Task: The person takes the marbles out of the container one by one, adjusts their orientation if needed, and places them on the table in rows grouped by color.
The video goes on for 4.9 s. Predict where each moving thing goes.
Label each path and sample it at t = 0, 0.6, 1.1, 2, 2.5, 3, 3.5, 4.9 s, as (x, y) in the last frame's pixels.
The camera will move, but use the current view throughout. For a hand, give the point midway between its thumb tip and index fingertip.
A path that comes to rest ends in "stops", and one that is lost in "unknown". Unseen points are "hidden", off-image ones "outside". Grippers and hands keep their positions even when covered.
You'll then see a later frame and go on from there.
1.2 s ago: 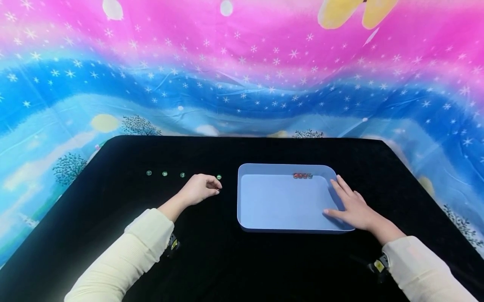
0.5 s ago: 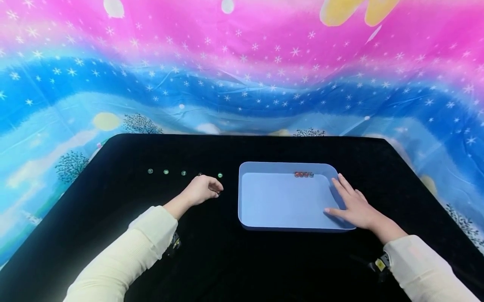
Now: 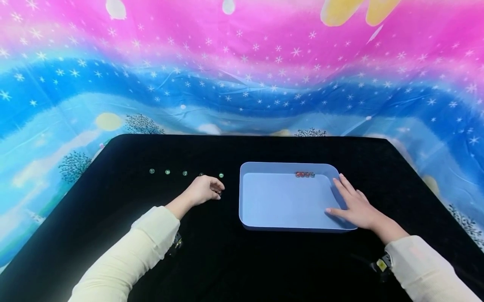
left hand: (223, 195) (225, 193) (233, 181) (251, 171) (261, 168) (271, 166) (282, 165) (299, 164)

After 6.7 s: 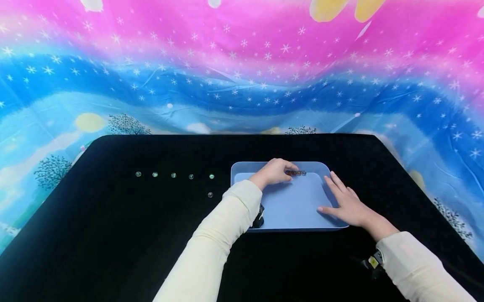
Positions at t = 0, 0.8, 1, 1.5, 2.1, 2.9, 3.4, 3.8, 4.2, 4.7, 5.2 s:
red glass marble: (288, 173) (289, 174) (289, 175) (290, 171) (289, 164) (285, 170) (270, 178) (255, 182) (242, 183) (220, 184) (199, 186)
left hand: (299, 175) (293, 176) (292, 177) (293, 172) (293, 164) (288, 170) (274, 178) (259, 182) (245, 184) (222, 184) (202, 187)

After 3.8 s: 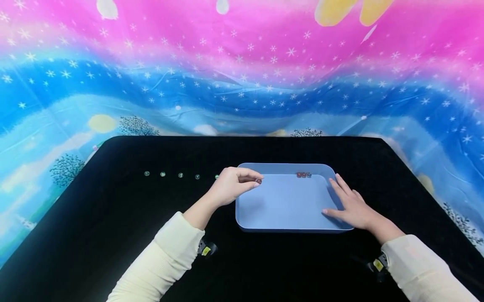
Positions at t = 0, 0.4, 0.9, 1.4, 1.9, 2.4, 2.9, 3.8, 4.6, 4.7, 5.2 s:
red glass marble: (259, 181) (247, 182) (226, 183) (205, 185) (195, 189) (193, 193) stops
left hand: (263, 182) (250, 184) (227, 183) (208, 186) (198, 189) (196, 193) (195, 195) (195, 193) (212, 178) (214, 178) (228, 175)

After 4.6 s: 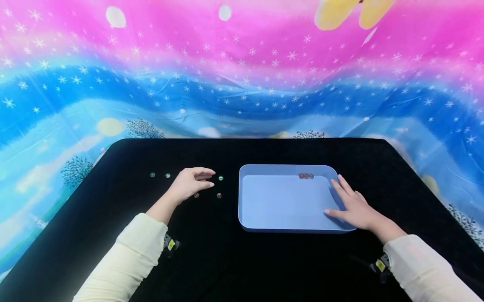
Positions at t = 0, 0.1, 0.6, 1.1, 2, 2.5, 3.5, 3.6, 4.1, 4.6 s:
left hand: (215, 179) (217, 178) (231, 176) (245, 173) (264, 171) (273, 168) (293, 163) (295, 162) (306, 165) (310, 171)

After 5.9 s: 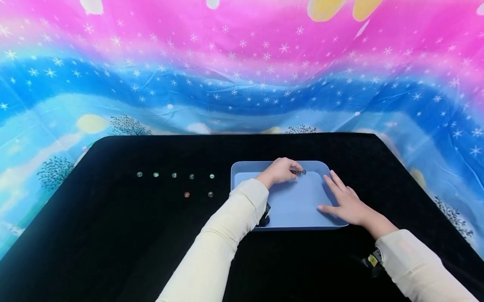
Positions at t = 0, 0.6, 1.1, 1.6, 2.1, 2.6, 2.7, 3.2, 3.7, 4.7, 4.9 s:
red glass marble: (294, 173) (292, 173) (295, 169) (298, 160) (297, 162) (283, 174) (280, 176) (262, 181) (248, 187) (207, 197) (198, 198)
left hand: (303, 174) (295, 176) (298, 170) (303, 160) (303, 161) (287, 174) (285, 176) (266, 181) (252, 187) (210, 197) (202, 198)

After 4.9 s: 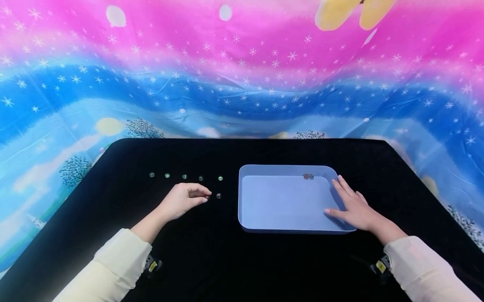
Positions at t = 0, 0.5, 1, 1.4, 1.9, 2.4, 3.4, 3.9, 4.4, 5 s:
red glass marble: (207, 197) (189, 195) (178, 194) (178, 194) (178, 194) (179, 195) (179, 195) hidden hidden hidden
left hand: (211, 198) (191, 197) (182, 194) (181, 194) (181, 194) (181, 194) (199, 179) (222, 172) (244, 169) (264, 169)

